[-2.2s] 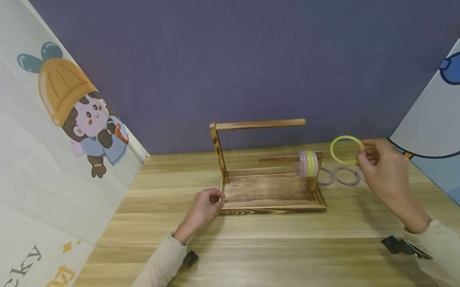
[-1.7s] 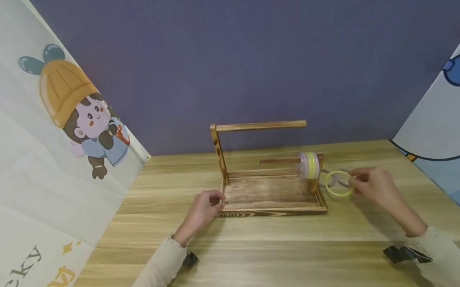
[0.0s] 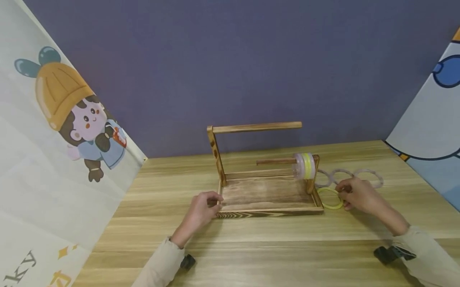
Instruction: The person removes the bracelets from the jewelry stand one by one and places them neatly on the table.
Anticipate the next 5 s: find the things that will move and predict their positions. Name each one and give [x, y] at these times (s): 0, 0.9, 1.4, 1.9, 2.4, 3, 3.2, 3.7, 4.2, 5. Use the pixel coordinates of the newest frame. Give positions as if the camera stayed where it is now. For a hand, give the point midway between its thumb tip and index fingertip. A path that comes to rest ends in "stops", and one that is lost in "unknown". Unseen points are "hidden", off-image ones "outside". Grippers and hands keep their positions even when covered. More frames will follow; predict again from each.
translucent gray-purple bangle: [297, 166] [297, 165] [296, 165] [291, 167] [278, 164] [260, 163] [263, 163] [297, 166] [333, 173] [353, 191]
right hand: [342, 195] [303, 160] [301, 162] [299, 164] [284, 160] [270, 157] [276, 156] [314, 161] [351, 168] [367, 184]

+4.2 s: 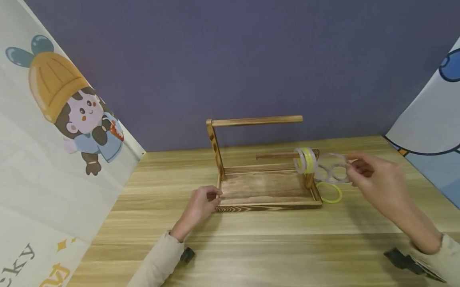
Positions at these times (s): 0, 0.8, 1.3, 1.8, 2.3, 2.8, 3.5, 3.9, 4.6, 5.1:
translucent gray-purple bangle: [333, 168] [353, 187] [359, 192] [356, 194] stops
right hand: [351, 164] [366, 180] [369, 187] [366, 191] [365, 190] [364, 182] [338, 158] [311, 154] [308, 161] [305, 160]

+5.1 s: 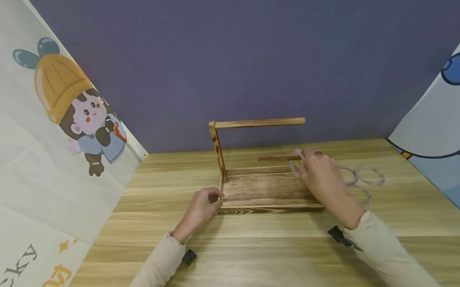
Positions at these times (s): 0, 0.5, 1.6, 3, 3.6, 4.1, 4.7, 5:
pale pink bangle: [297, 163] [291, 161] [270, 158] [298, 164] [336, 167] [371, 179] [383, 186] [387, 193]
right hand: [308, 162] [299, 159] [277, 153] [312, 158] [354, 162] [390, 176] [404, 185] [410, 189]

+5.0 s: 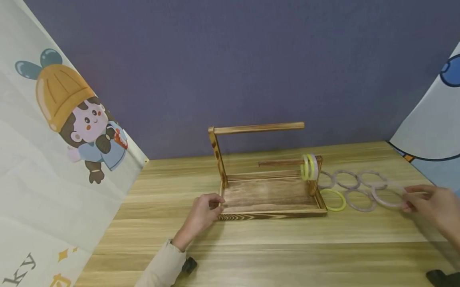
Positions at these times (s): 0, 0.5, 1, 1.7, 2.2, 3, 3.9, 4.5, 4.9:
pale yellow bangle: [305, 167] [305, 167] [305, 167] [305, 167] [305, 167] [305, 167] [303, 166] [303, 166] [295, 168]
right hand: [414, 193] [414, 197] [409, 200] [408, 201] [391, 199] [351, 183] [310, 166] [307, 163] [301, 161]

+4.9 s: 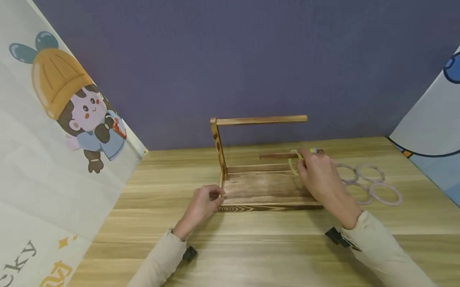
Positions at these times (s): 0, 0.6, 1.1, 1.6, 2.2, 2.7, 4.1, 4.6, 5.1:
pale yellow bangle: [296, 163] [283, 162] [269, 161] [274, 156] [316, 171] [344, 197] [341, 219] stops
right hand: [303, 155] [287, 156] [277, 154] [287, 150] [331, 164] [357, 189] [354, 216] [354, 215] [356, 208]

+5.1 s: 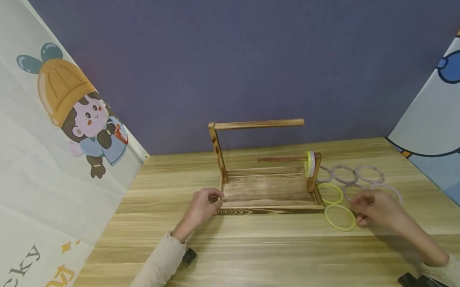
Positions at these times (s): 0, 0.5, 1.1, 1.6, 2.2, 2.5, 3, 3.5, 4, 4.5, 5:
yellow bangle: [308, 164] [308, 164] [308, 163] [308, 163] [302, 164] [297, 162] [287, 163] [269, 162] [262, 159] [281, 166] [333, 182]
right hand: [355, 208] [343, 181] [314, 155] [310, 159] [312, 160] [310, 158] [299, 158] [276, 155] [269, 153] [294, 159] [347, 176]

